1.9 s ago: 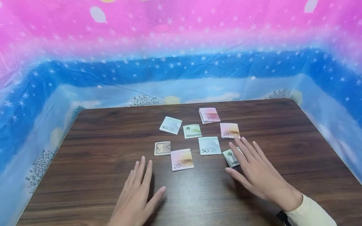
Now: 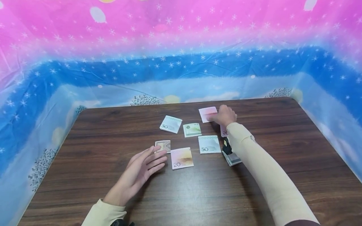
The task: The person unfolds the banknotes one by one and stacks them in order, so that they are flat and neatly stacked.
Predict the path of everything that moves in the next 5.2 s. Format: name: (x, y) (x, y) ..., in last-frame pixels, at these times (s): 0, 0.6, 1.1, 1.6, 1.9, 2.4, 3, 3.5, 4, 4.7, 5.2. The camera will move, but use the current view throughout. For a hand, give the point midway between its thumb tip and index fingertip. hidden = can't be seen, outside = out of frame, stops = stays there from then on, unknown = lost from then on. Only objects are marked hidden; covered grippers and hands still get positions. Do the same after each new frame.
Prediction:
pink 100 banknote: (208, 114) (207, 113) (208, 112) (213, 110) (214, 117) (209, 138) (197, 157) (193, 162) stops
left hand: (156, 145) (158, 146) (159, 147) (163, 149) (166, 150) (176, 153) (184, 157) (183, 160) (184, 159) (189, 155) (190, 157)
right hand: (209, 117) (209, 116) (212, 113) (216, 111) (217, 119) (214, 139) (203, 158) (201, 160) (198, 161) (191, 161) (186, 163)

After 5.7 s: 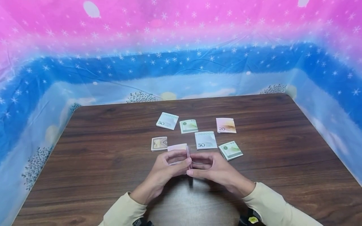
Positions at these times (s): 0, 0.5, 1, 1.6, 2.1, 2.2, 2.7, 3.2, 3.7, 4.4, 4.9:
pink 100 banknote: (189, 159) (191, 161) (193, 162) (195, 164) (196, 172) (196, 173) (196, 178) stops
left hand: (186, 155) (183, 154) (177, 155) (175, 158) (176, 166) (175, 166) (174, 173) (174, 171) (171, 163) (172, 160) (173, 158)
right hand: (184, 161) (191, 159) (199, 155) (202, 159) (205, 161) (205, 161) (205, 165) (206, 164) (208, 145) (206, 136) (206, 137)

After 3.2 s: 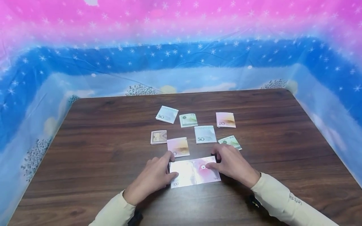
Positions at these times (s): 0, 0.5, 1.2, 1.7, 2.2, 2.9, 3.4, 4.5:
pale green 50 banknote: (205, 134) (205, 134) (205, 135) (204, 136) (205, 133) (204, 134) (195, 141) (188, 148)
left hand: (173, 165) (170, 157) (172, 154) (173, 153) (171, 150) (174, 147) (175, 143) (176, 143)
right hand: (205, 159) (207, 140) (206, 131) (205, 132) (209, 127) (208, 128) (200, 134) (190, 143)

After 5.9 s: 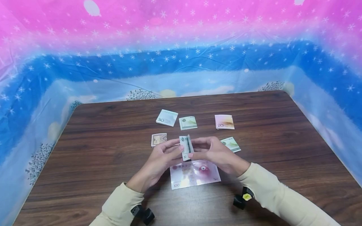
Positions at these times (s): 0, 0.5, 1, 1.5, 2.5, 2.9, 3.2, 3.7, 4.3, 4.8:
pale green 50 banknote: (186, 148) (190, 149) (189, 149) (191, 156) (194, 173) stops
left hand: (180, 143) (172, 145) (168, 147) (170, 152) (173, 169) (173, 167) (172, 161) (163, 129) (163, 124) (164, 125)
right hand: (185, 147) (196, 143) (197, 143) (203, 146) (204, 160) (205, 159) (204, 156) (185, 136) (174, 123) (174, 121)

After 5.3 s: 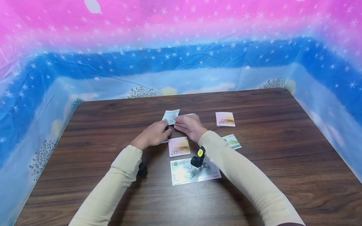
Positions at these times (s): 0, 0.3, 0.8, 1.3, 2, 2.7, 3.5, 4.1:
pale green 50 banknote: (171, 117) (174, 119) (177, 117) (182, 135) (188, 143) (189, 141) (191, 145) (193, 146)
left hand: (166, 130) (169, 129) (161, 121) (168, 133) (178, 141) (185, 141) (179, 139) (174, 141)
right hand: (172, 118) (175, 121) (182, 120) (189, 136) (190, 145) (184, 146) (193, 144) (199, 143)

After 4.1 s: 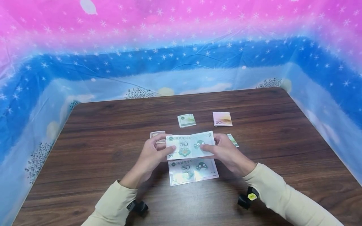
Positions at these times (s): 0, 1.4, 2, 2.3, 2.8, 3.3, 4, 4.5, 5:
pale green 50 banknote: (190, 146) (192, 164) (193, 169) stops
pink-orange 20 banknote: (176, 147) (176, 147) (176, 147) (176, 147) (176, 147) (176, 147) (180, 144) (182, 143) (184, 143)
left hand: (172, 142) (174, 161) (174, 165) (174, 164) (173, 163) (170, 151) (176, 154) (178, 152) (180, 152)
right hand: (196, 143) (204, 159) (205, 163) (204, 162) (203, 159) (199, 147) (192, 140) (189, 137) (188, 135)

